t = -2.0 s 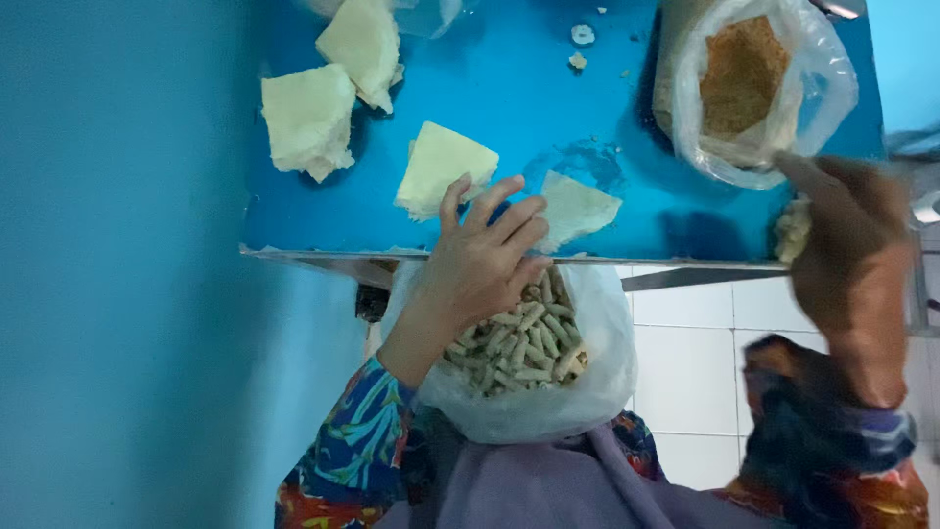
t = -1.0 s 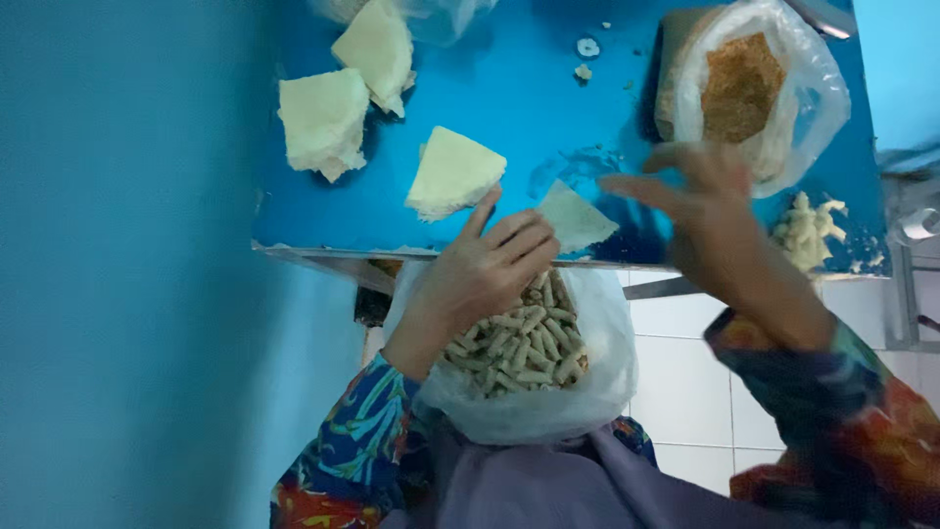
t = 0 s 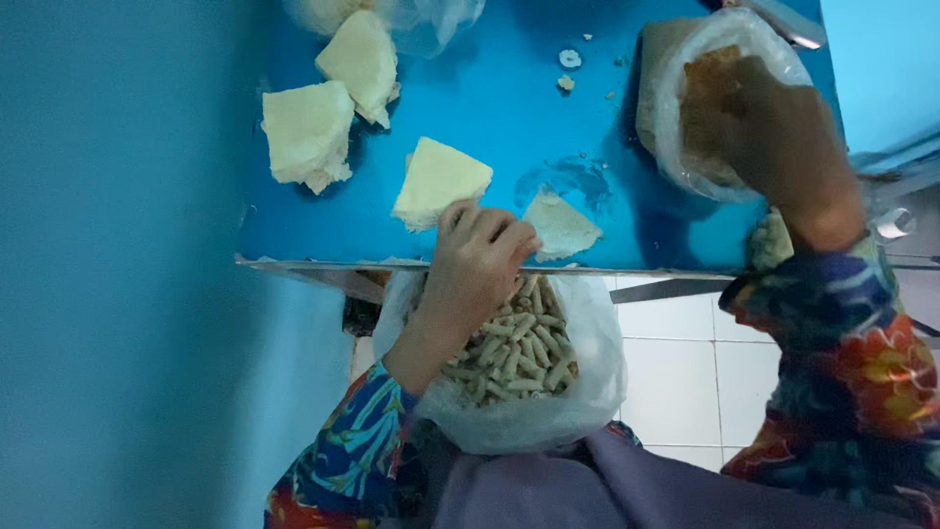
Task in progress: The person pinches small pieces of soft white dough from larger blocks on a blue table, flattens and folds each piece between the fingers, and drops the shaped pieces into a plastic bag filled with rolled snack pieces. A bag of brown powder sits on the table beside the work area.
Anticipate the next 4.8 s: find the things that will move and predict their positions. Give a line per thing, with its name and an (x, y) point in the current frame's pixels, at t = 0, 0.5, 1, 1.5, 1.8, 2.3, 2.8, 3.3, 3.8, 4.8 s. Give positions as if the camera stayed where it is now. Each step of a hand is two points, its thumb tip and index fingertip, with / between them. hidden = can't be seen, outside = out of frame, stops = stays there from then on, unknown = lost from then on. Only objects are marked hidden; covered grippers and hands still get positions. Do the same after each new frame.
thin pale dough wrapper: (560, 225) (560, 225) (560, 225) (546, 240) (549, 235) (543, 235) (553, 220) (557, 215) (551, 209) (533, 182)
left hand: (533, 243)/(527, 237) (511, 254)/(492, 242) (520, 249)/(509, 232) (516, 255)/(512, 249) (516, 261)/(523, 240) (517, 279)/(529, 252) (536, 238)/(537, 233) (540, 244)/(546, 231) (534, 242)/(537, 232) (506, 207)/(490, 154)
right hand: (716, 112)/(728, 77) (673, 137)/(692, 66) (582, 214)/(593, 165) (577, 250)/(569, 198) (583, 237)/(579, 188) (572, 251)/(559, 190) (552, 240)/(528, 174) (577, 241)/(560, 191) (569, 240)/(562, 182) (597, 210)/(546, 140)

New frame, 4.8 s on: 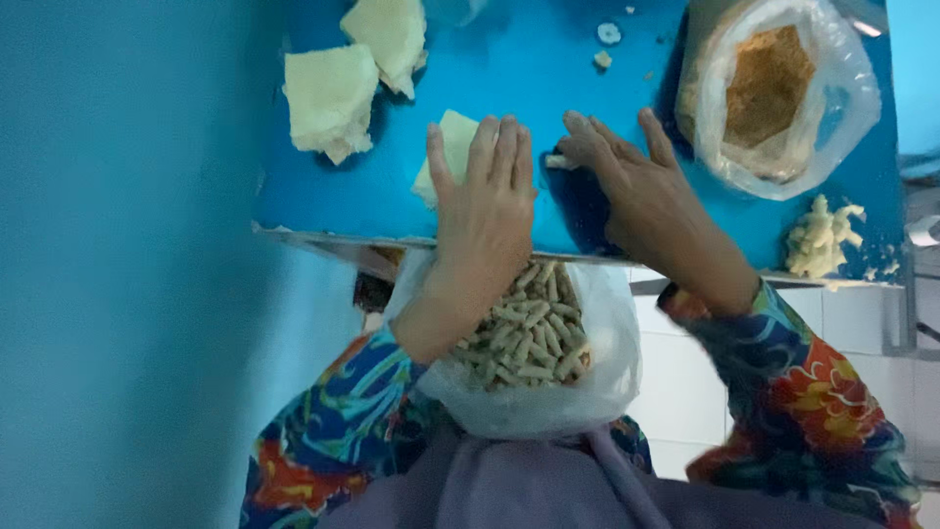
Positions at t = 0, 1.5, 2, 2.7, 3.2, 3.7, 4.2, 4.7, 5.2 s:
thin pale dough wrapper: hidden (524, 132) (643, 133) (589, 209) (589, 209) (574, 207) (575, 210) (584, 206) (584, 206)
thin pale dough wrapper: hidden hidden (452, 130) (409, 123) stops
left hand: (532, 187)/(519, 128) (482, 169)/(477, 135) (446, 151)/(435, 127) (561, 259)/(559, 241) (556, 253)/(573, 239) (541, 253)/(552, 237) (546, 251)/(555, 234) (548, 230)/(535, 205) (549, 214)/(542, 205)
right hand: (630, 195)/(583, 115) (541, 136)/(560, 74) (675, 116)/(678, 73) (907, 261)/(860, 214) (936, 250)/(913, 246) (592, 189)/(553, 168) (607, 182)/(559, 160) (756, 117)/(761, 74) (725, 84)/(750, 48)

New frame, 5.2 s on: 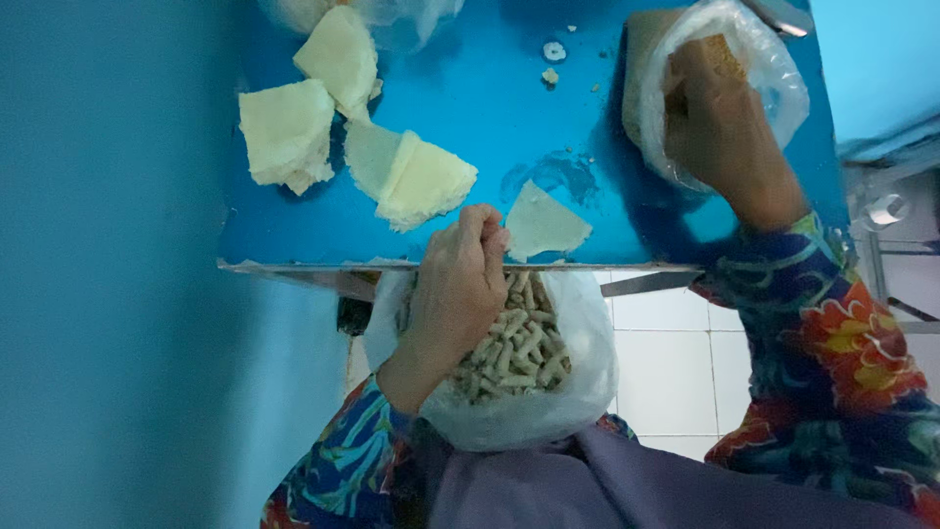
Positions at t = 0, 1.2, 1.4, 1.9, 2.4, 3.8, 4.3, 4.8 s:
thin pale dough wrapper: (543, 225) (537, 224) (531, 224) (525, 211) (532, 206) (511, 193) (527, 227) (544, 263)
thin pale dough wrapper: (372, 154) (372, 154) (372, 154) (372, 154) (372, 154) hidden (524, 219) (656, 171)
left hand: (503, 238)/(497, 229) (500, 255)/(505, 239) (505, 269)/(516, 246) (512, 241)/(517, 232) (512, 246)/(518, 229) (389, 141)/(363, 130) (503, 179)/(509, 191) (518, 256)/(532, 228)
right hand: (655, 105)/(672, 73) (571, 229)/(569, 178) (569, 231)/(559, 172) (537, 250)/(512, 187) (554, 243)/(531, 187) (529, 213)/(503, 130) (553, 200)/(556, 128) (676, 148)/(714, 66)

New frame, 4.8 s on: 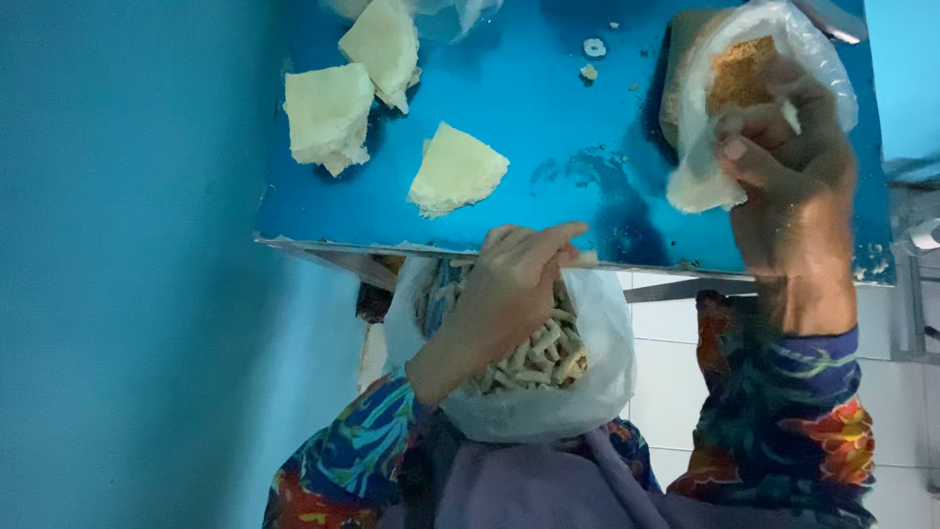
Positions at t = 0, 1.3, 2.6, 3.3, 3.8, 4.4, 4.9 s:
thin pale dough wrapper: (705, 173) (572, 212) (565, 217) (587, 211) (575, 201) (582, 193) (575, 186)
left hand: (559, 249)/(576, 222) (548, 246)/(538, 232) (552, 228)/(536, 210) (556, 244)/(563, 214) (560, 243)/(572, 219) (559, 235)/(568, 218) (557, 206)/(557, 199)
right hand: (730, 151)/(775, 71) (623, 178)/(618, 168) (564, 218)/(563, 199) (633, 212)/(626, 156) (601, 251)/(583, 178) (606, 229)/(595, 161) (600, 212)/(580, 138)

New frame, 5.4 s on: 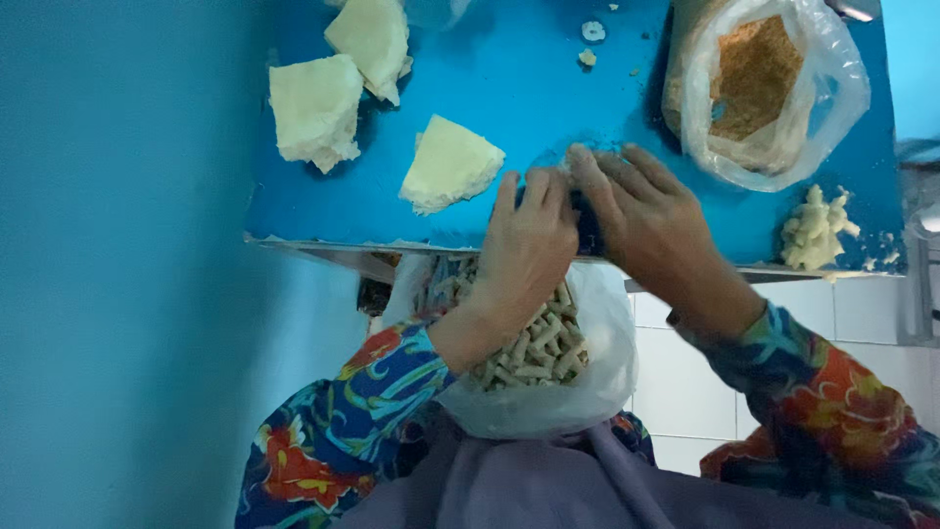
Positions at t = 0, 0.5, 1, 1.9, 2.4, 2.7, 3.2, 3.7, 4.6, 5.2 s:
thin pale dough wrapper: hidden hidden (435, 158) (585, 212) (585, 212) (585, 212) (574, 214) stops
left hand: (553, 219)/(547, 186) (414, 160)/(400, 120) (421, 163)/(382, 117) (559, 263)/(558, 237) (558, 270)/(565, 239) (555, 261)/(567, 238) (539, 261)/(554, 236) (552, 225)/(542, 217) (542, 230)/(536, 216) (540, 234)/(537, 218)
right hand: (589, 201)/(577, 151) (586, 176)/(567, 89) (461, 155)/(433, 77) (709, 225)/(706, 174) (936, 308)/(876, 258) (783, 227)/(739, 206) (611, 197)/(577, 159) (796, 56)/(806, 32) (731, 114)/(762, 46) (588, 226)/(588, 195)

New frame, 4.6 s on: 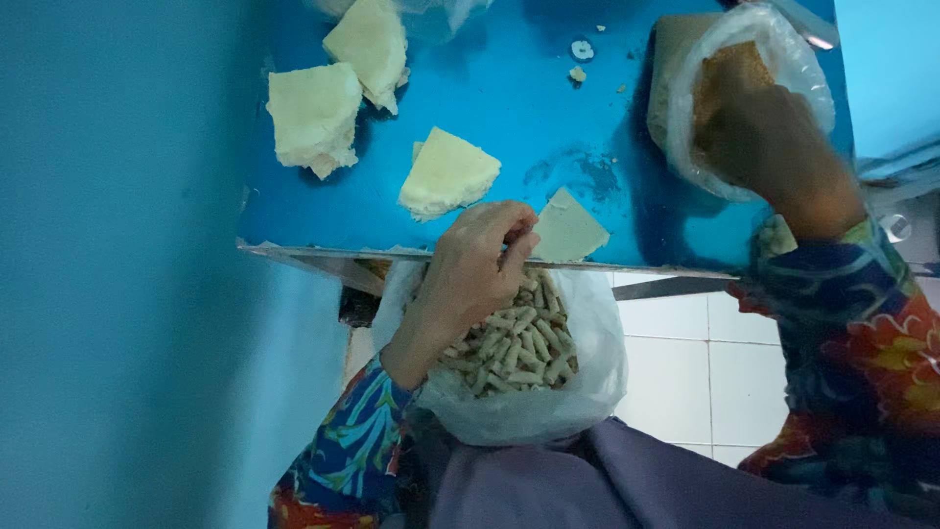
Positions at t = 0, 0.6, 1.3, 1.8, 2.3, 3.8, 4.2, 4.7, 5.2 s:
thin pale dough wrapper: (566, 229) (566, 229) (579, 233) (572, 229) (575, 216) (575, 226) (570, 210) hidden hidden
left hand: (535, 238)/(529, 226) (533, 241)/(531, 227) (544, 255)/(558, 239) (561, 268)/(567, 253) (551, 240)/(563, 228) (548, 246)/(549, 240) (570, 228)/(559, 185) (454, 176)/(441, 137) (456, 180)/(448, 143)
right hand: (690, 142)/(714, 86) (573, 235)/(573, 208) (618, 240)/(625, 181) (597, 256)/(592, 195) (582, 238)/(571, 169) (606, 248)/(588, 208) (605, 240)/(586, 185) (650, 196)/(635, 166) (744, 88)/(783, 49)

